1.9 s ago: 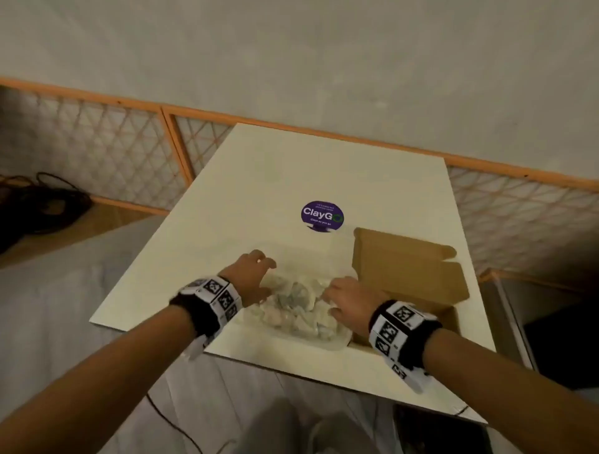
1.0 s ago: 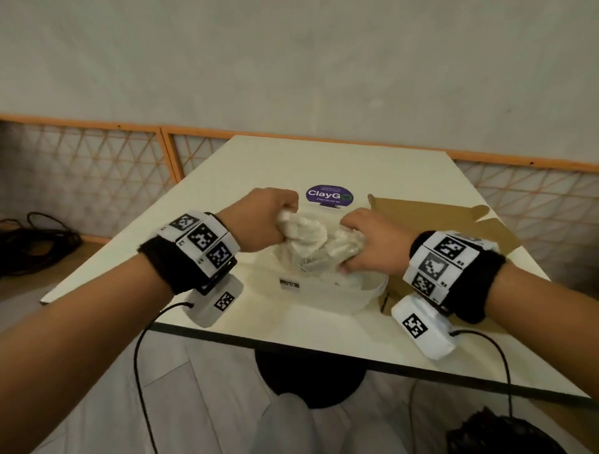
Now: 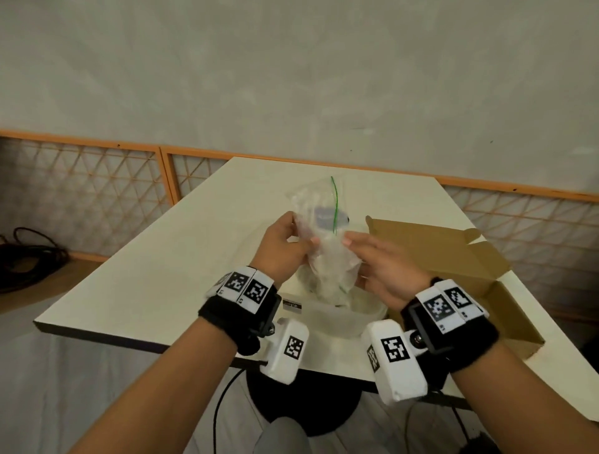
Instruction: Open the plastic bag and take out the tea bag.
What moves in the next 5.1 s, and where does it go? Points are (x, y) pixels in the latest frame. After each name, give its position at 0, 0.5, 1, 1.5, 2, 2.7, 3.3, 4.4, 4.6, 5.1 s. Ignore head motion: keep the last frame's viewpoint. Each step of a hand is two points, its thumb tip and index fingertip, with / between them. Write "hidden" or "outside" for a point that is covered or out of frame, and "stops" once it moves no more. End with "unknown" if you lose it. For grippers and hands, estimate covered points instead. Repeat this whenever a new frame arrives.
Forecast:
clear plastic zip bag: (326, 239) (317, 243) (336, 247) (337, 247) (328, 255) (345, 258) (331, 241) (332, 242) (322, 231) (330, 253)
left hand: (314, 242)/(309, 237) (326, 213)/(316, 230) (314, 223)/(317, 225) (334, 206)/(308, 200) (294, 204)/(284, 216) (315, 216)/(325, 231) (305, 216)/(305, 230) (299, 214)/(303, 225) (301, 209)/(310, 217) (316, 232)/(317, 234)
right hand: (340, 240)/(334, 236) (323, 232)/(323, 234) (351, 225)/(352, 224) (369, 211)/(366, 209) (352, 263)/(359, 269) (361, 231)/(342, 249) (367, 228)/(356, 224) (356, 203)/(361, 193) (323, 238)/(330, 216) (329, 240)/(330, 227)

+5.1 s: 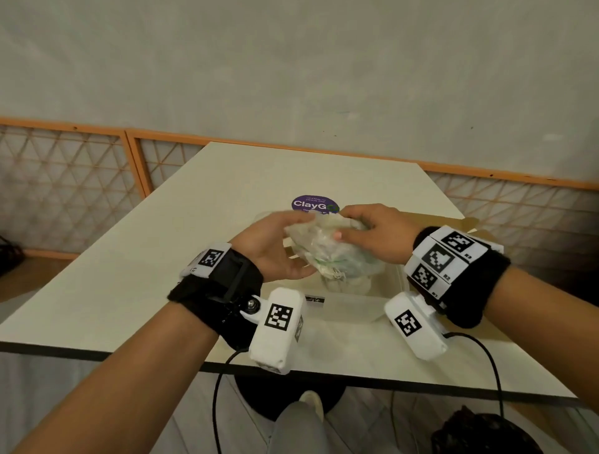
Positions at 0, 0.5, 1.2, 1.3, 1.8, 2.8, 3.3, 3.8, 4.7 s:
clear plastic zip bag: (333, 247) (337, 260) (332, 261) (332, 261) (332, 261) (332, 261) (332, 261) (311, 263) (326, 253)
bunch of tea bags: (329, 230) (338, 227) (341, 196) (331, 207) (306, 231) (303, 215) (259, 204) (239, 200) (261, 202)
left hand: (317, 224)/(315, 226) (298, 269)/(308, 237) (338, 159)/(350, 187) (338, 165)/(358, 194) (313, 205)/(318, 210) (293, 177)/(306, 197) (272, 193)/(273, 190) (249, 187)/(250, 181) (283, 195)/(278, 190)
right hand: (330, 233)/(329, 218) (346, 237)/(340, 231) (349, 202)/(342, 198) (335, 203)/(324, 198) (305, 225)/(298, 203) (317, 202)/(313, 197) (315, 232)/(303, 227) (310, 252)/(283, 249) (296, 208)/(293, 181)

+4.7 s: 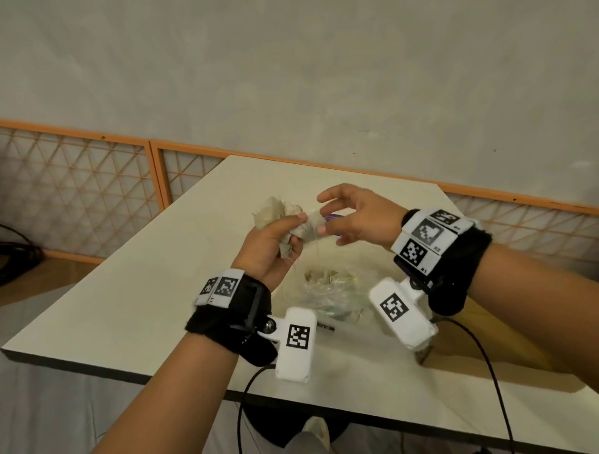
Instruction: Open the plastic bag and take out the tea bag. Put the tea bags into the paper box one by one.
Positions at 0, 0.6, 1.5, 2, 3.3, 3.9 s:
bunch of tea bags: (283, 223) (311, 194) (418, 293) (388, 333) (358, 323) (368, 328)
brown paper box: (487, 328) (487, 328) (487, 343) (479, 346) (472, 341) (472, 341)
left hand: (305, 216)/(300, 212) (321, 178)/(318, 177) (432, 285)/(411, 256) (402, 336)/(380, 304) (377, 309)/(377, 306) (386, 313)/(396, 312)
right hand: (317, 231)/(315, 203) (388, 227)/(384, 228) (501, 408)/(459, 382) (485, 411)/(444, 390) (436, 306)/(441, 309) (424, 340)/(415, 306)

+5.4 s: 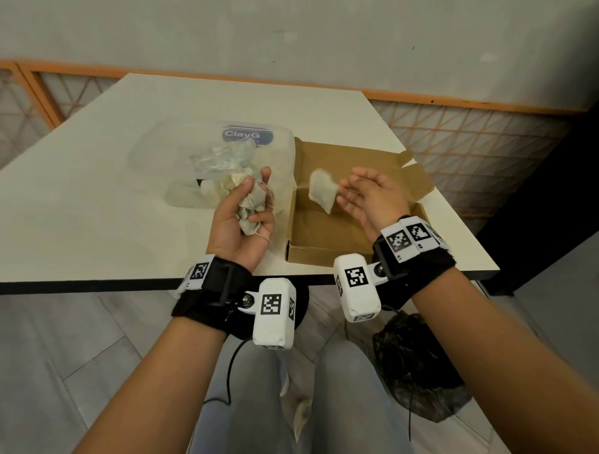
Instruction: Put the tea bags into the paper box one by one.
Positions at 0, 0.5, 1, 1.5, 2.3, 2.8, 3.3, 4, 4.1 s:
bunch of tea bags: (243, 198) (265, 171) (228, 183) (304, 154) (274, 104) (260, 195) (255, 206) stops
white tea bag with string: (323, 190) (311, 222) (330, 180) (340, 164) (362, 201) (331, 199) (320, 220) (315, 200) (315, 200)
left hand: (258, 182)/(266, 174) (274, 155)/(285, 149) (238, 161)/(248, 154) (323, 158)/(328, 148) (296, 97)/(297, 89) (280, 185)/(282, 178) (272, 194)/(272, 189) (268, 189)/(272, 189) (264, 185)/(273, 188)
right hand: (353, 178)/(353, 172) (298, 218)/(305, 217) (334, 172)/(338, 170) (342, 162)/(344, 152) (357, 190)/(357, 188) (324, 189)/(326, 186) (310, 204)/(311, 204) (304, 163)/(311, 161) (272, 180)/(288, 178)

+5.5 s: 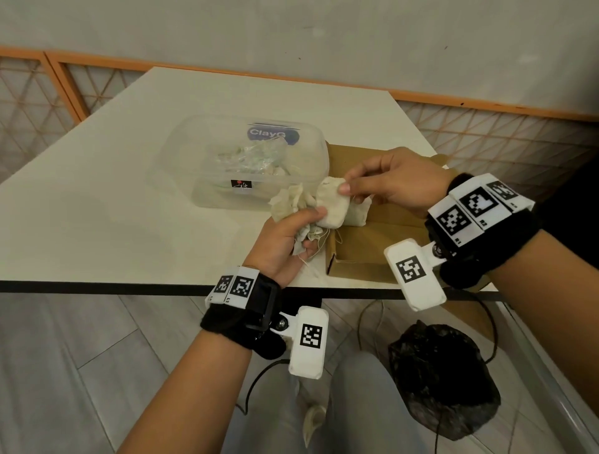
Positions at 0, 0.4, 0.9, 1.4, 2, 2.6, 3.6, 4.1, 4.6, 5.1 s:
cream tea bag: (332, 202) (388, 207) (383, 215) (380, 211) stops
pale greenish tea bag: hidden hidden hidden hidden hidden (321, 200) (357, 223) (399, 212) (417, 222) (411, 213)
left hand: (328, 211)/(322, 200) (321, 205)/(314, 198) (320, 207)/(316, 198) (317, 204)/(316, 200) (281, 181)/(324, 188) (314, 209)/(310, 196) (306, 197)/(306, 197) stops
right hand: (338, 190)/(341, 188) (389, 199)/(392, 198) (390, 202)/(390, 199) (385, 195)/(387, 187) (294, 216)/(299, 207) (314, 184)/(316, 183) (356, 217)/(352, 210) (400, 201)/(395, 201) (411, 215)/(410, 209) (412, 201)/(409, 197)

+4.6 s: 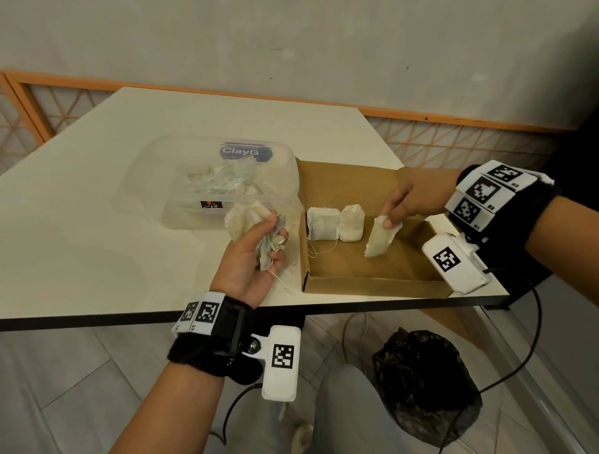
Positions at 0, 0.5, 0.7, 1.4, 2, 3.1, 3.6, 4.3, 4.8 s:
bunch of tea bags: (256, 229) (256, 229) (257, 230) (279, 237) (275, 236) (261, 234) (258, 233) stops
off-white tea bag: hidden hidden hidden hidden (321, 206) (324, 227) (349, 222) (355, 227) (355, 227)
left hand: (277, 216)/(276, 212) (276, 216)/(278, 214) (276, 213)/(278, 213) (294, 231)/(298, 226) (297, 225)/(299, 218) (274, 212)/(280, 209) (273, 213)/(278, 210) (267, 214)/(273, 209) (263, 213)/(271, 211)
right hand: (380, 227)/(379, 222) (380, 213)/(378, 210) (379, 203)/(380, 190) (278, 214)/(271, 194) (328, 194)/(326, 197) (313, 244)/(306, 233) (339, 222)/(334, 220) (327, 264)/(310, 263) (332, 263)/(314, 251)

